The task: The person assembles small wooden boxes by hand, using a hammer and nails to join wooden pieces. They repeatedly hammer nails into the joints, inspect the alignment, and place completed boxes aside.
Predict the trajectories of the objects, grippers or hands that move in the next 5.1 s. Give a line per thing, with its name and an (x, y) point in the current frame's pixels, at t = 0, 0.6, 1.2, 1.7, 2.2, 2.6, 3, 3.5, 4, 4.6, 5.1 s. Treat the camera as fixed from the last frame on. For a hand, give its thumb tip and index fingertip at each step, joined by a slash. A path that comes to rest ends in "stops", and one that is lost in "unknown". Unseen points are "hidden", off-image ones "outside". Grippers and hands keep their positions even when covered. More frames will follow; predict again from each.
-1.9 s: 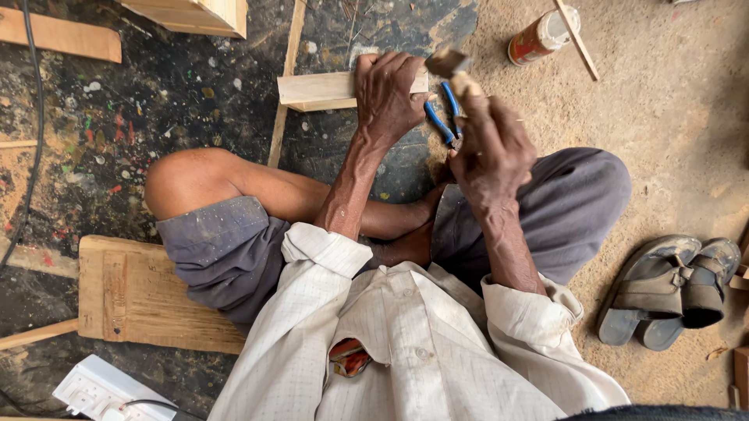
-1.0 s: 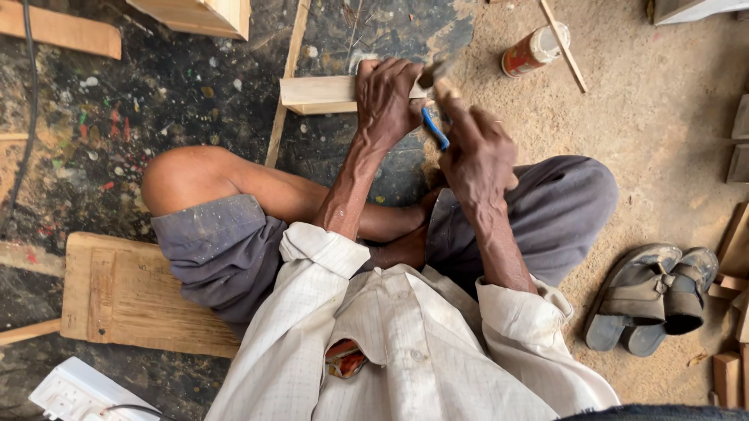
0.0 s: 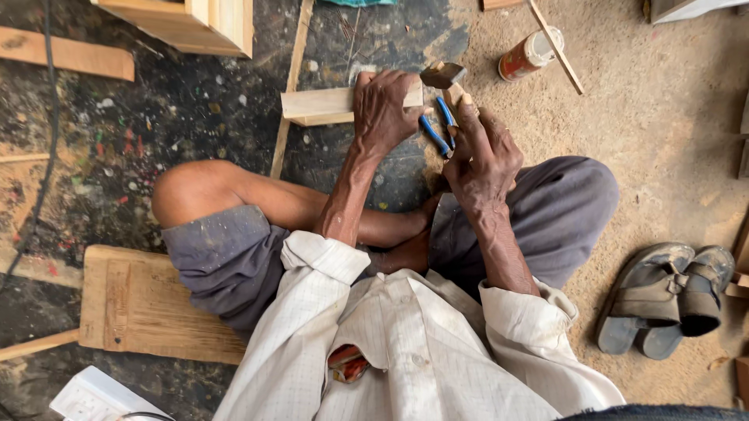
hammer with wooden handle: (458, 99) (460, 104) (446, 103) (461, 105) (461, 99) (446, 105) (458, 98) (449, 104) (447, 110) (484, 112) (413, 170)
left hand: (427, 106)/(417, 79) (430, 108)/(419, 80) (421, 112)/(413, 83) (425, 110)/(412, 86) (428, 114)/(410, 52) (425, 117)/(407, 56) (420, 113)/(406, 52) (424, 112)/(409, 53) (424, 113)/(410, 56) (418, 103)/(413, 41) (325, 121)/(324, 116)
right hand: (461, 125)/(459, 97) (467, 127)/(461, 99) (455, 136)/(453, 102) (464, 129)/(459, 102) (464, 127)/(463, 103) (461, 133)/(457, 98) (461, 131)/(458, 103) (462, 133)/(462, 101) (457, 130)/(457, 98) (478, 139)/(490, 106) (406, 180)/(415, 144)

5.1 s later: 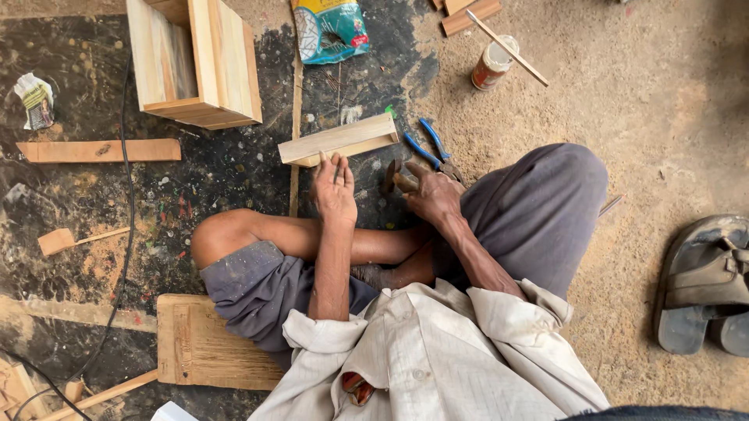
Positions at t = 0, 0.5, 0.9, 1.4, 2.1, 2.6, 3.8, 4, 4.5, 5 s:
small rectangular wooden frame: (339, 141) (329, 135) (327, 133) (350, 146) (350, 153) (350, 153) (341, 148) stops
hammer with wooden handle: (412, 186) (405, 183) (406, 183) (403, 185) (402, 189) (402, 186) (442, 142) (441, 135) (422, 135) (421, 132)
left hand: (324, 158)/(325, 154) (302, 141)/(305, 133) (317, 117)/(324, 113) (349, 135)/(355, 124) (334, 95)/(336, 94) (337, 77)/(347, 66) (390, 124)/(385, 116) (395, 126)/(385, 116) (394, 124)/(383, 118) (392, 126)/(385, 123)
right hand: (406, 196)/(409, 162) (398, 195)/(395, 175) (401, 194)/(396, 177) (397, 196)/(393, 175) (401, 200)/(394, 179) (403, 197)/(394, 177) (439, 169)/(454, 133) (438, 166)/(453, 129) (423, 170)/(428, 130) (434, 163)/(427, 133)

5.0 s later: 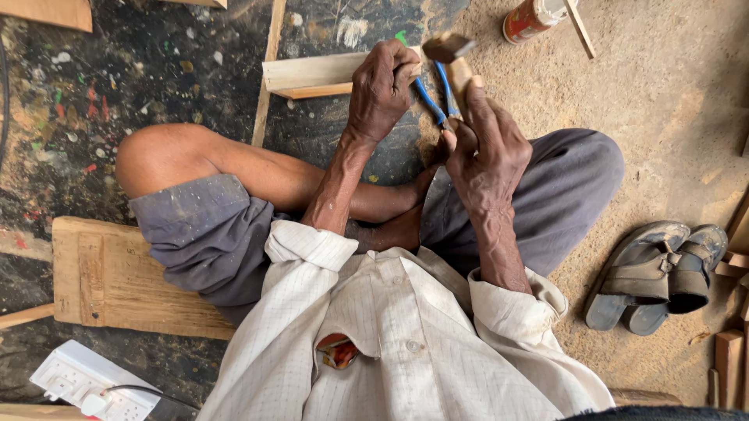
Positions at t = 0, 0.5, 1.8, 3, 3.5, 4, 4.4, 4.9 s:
hammer with wooden handle: (461, 80) (459, 83) (465, 76) (473, 73) (451, 80) (453, 75) (448, 77) (441, 77)
left hand: (413, 61)/(407, 55) (413, 68)/(411, 35) (406, 60)/(407, 40) (405, 62)/(404, 14) stops
right hand: (464, 122)/(471, 84) (452, 120)/(474, 83) (464, 115)/(471, 77) (467, 103)/(481, 77) (463, 118)/(470, 77) (463, 114)/(466, 79) (461, 114)/(465, 81) (464, 122)/(459, 85)

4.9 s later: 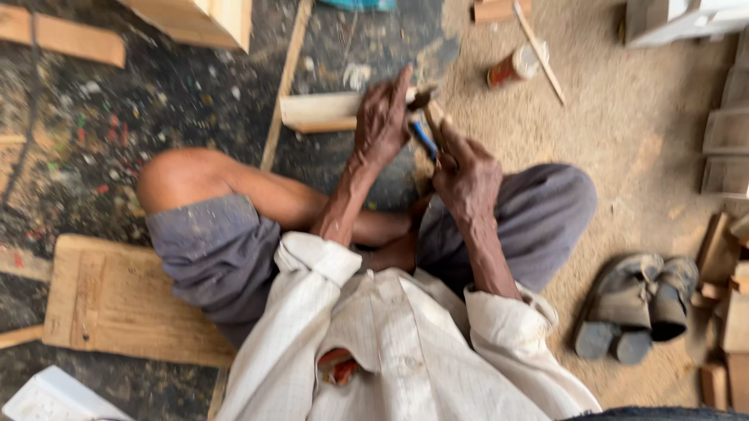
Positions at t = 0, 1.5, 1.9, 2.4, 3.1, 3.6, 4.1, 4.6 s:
small rectangular wooden frame: (346, 111) (346, 110) (346, 110) (355, 108) (364, 121) (368, 123) (368, 118) (356, 105)
hammer with wooden handle: (435, 118) (452, 118) (456, 132) (436, 164) (437, 191) stops
left hand: (401, 105)/(404, 66) (398, 109)/(404, 66) (400, 115)/(410, 66) (299, 105)/(300, 105) (303, 123)/(301, 108) (307, 124)/(305, 111) (308, 120)/(301, 106) (320, 124)/(291, 103)
right hand: (455, 157)/(450, 125) (455, 152)/(454, 127) (447, 156)/(471, 118) (436, 176)/(427, 156) (422, 134)/(428, 117) (427, 133)/(433, 118) (426, 130)/(430, 113) (410, 146)/(415, 113)

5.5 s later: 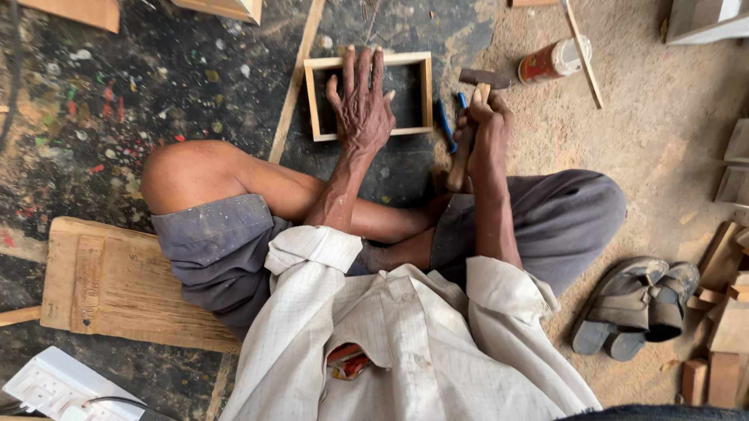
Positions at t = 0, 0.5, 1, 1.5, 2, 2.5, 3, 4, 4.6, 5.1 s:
small rectangular wooden frame: (369, 96) (368, 99) (369, 98) (370, 96) (367, 88) (363, 79) (381, 65) (387, 63) (383, 49) (419, 42)
hammer with wooden handle: (473, 117) (451, 119) (441, 74) (459, 72) (480, 111) (491, 150) stops
left hand: (389, 91)/(376, 43) (385, 88)/(375, 41) (387, 91)/(380, 48) (389, 91)/(379, 45) (378, 75)/(354, 26) (348, 114)/(292, 72) (344, 100)/(316, 61) (333, 90)/(320, 77) (339, 73)/(314, 67) (383, 86)/(329, 40)
right hand: (477, 95)/(471, 92) (456, 115)/(453, 109) (434, 87)/(445, 48) (445, 87)/(459, 49) (460, 104)/(474, 75) (420, 120)/(426, 82) (440, 96)/(447, 80) (445, 86)/(450, 81) (434, 94)/(438, 102) (437, 94)/(446, 79)

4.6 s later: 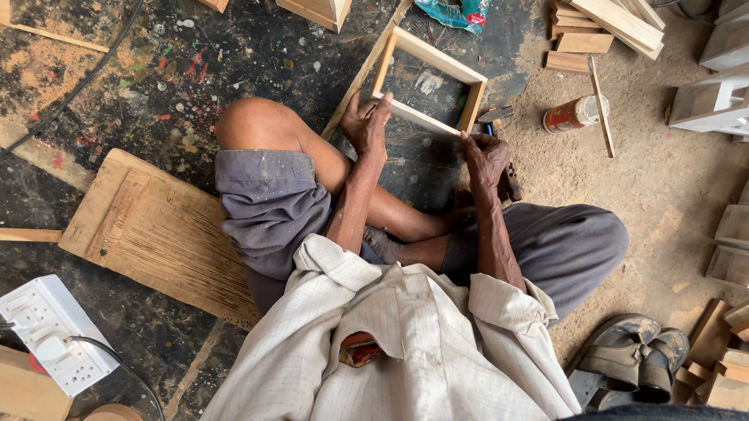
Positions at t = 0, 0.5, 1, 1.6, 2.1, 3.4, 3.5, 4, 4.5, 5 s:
small rectangular wooden frame: (428, 83) (462, 81) (464, 89) (466, 101) (449, 102) (448, 101) (447, 102) (445, 100) (422, 117) (423, 118)
left hand: (388, 92)/(366, 86) (427, 105)/(392, 59) (431, 113)/(405, 62) (430, 120)/(414, 71) (417, 113)/(412, 76) (408, 96)/(409, 66) (408, 99)/(407, 66) (410, 102)/(406, 73) (380, 85)/(383, 67) (386, 92)/(389, 76)
right hand: (463, 130)/(464, 138) (466, 129)/(475, 121) (461, 129)/(469, 122) (486, 106)/(523, 74) (466, 113)/(488, 89) (488, 155)/(506, 128) (484, 156)/(507, 129) (453, 136)/(475, 110) (471, 118)/(452, 113) (474, 115)/(456, 114)

